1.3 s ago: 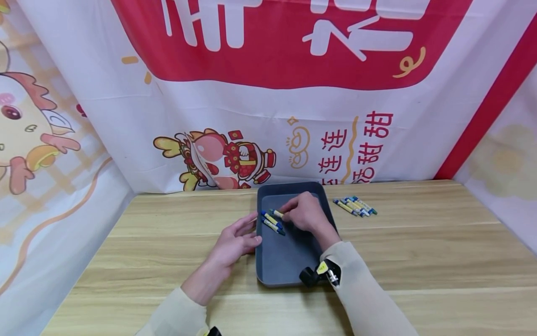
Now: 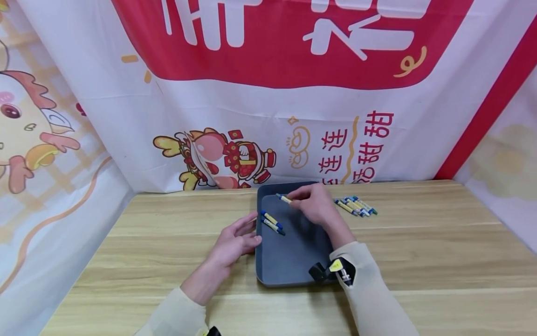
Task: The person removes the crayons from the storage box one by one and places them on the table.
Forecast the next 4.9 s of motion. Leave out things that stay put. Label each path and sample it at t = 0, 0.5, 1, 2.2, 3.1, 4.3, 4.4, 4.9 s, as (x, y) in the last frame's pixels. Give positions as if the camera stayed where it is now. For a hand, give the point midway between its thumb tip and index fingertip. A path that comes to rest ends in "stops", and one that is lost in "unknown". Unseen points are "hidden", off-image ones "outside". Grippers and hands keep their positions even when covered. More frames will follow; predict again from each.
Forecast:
yellow-wrapped crayon with green ends: (286, 200) (300, 193) (315, 190) (342, 190) (359, 193) (366, 200) stops
right hand: (285, 199) (300, 192) (313, 188) (341, 190) (357, 191) (365, 199) stops

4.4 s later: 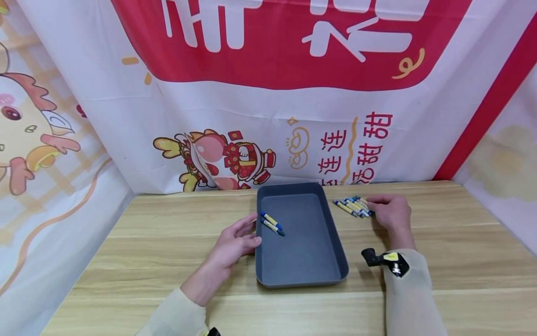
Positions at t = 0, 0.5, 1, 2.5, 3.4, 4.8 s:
right hand: (364, 199) (365, 201) (365, 194) (318, 187) (288, 189) (270, 203)

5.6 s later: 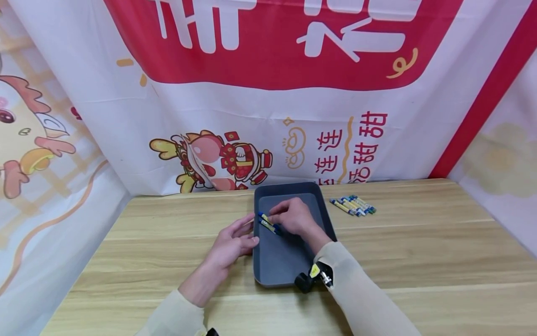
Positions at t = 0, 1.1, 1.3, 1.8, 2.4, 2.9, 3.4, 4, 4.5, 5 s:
yellow-wrapped crayon with blue ends: (268, 219) (269, 219) (269, 219) (269, 219) (269, 209) (272, 205) (273, 205) (281, 196) (292, 193) (308, 189)
right hand: (265, 215) (267, 217) (267, 218) (267, 217) (268, 209) (270, 205) (273, 203) (281, 197) (292, 194) (306, 189)

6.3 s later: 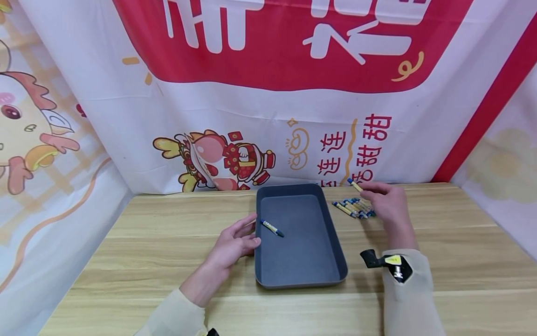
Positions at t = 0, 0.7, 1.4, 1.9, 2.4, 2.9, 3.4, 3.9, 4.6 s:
yellow-wrapped crayon with blue ends: (357, 188) (376, 192) (370, 203) stops
right hand: (357, 186) (375, 192) (371, 202) (370, 203) (371, 202) (364, 192) (350, 187) (336, 185) (309, 185)

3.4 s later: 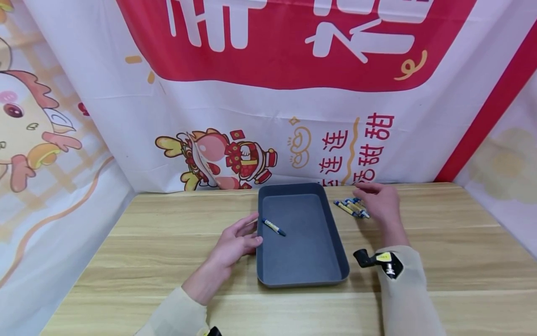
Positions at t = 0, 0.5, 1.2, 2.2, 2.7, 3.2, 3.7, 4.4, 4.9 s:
right hand: (352, 186) (338, 184) (311, 184) (286, 190) (280, 198) (271, 212) (269, 219) (269, 225) (271, 226)

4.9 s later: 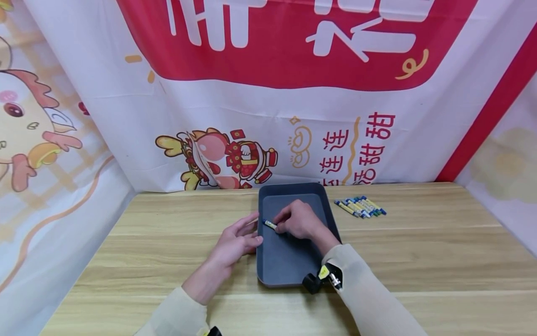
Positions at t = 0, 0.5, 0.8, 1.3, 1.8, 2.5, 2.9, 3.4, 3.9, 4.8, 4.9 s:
yellow-wrapped crayon with dark teal ends: (273, 226) (274, 221) (275, 218) (279, 213) (280, 208) (301, 196) (317, 190) (336, 189) (355, 189) (375, 199) (375, 199)
right hand: (271, 225) (272, 220) (274, 216) (277, 212) (278, 208) (300, 196) (316, 190) (335, 188) (353, 190) (375, 197) (375, 198)

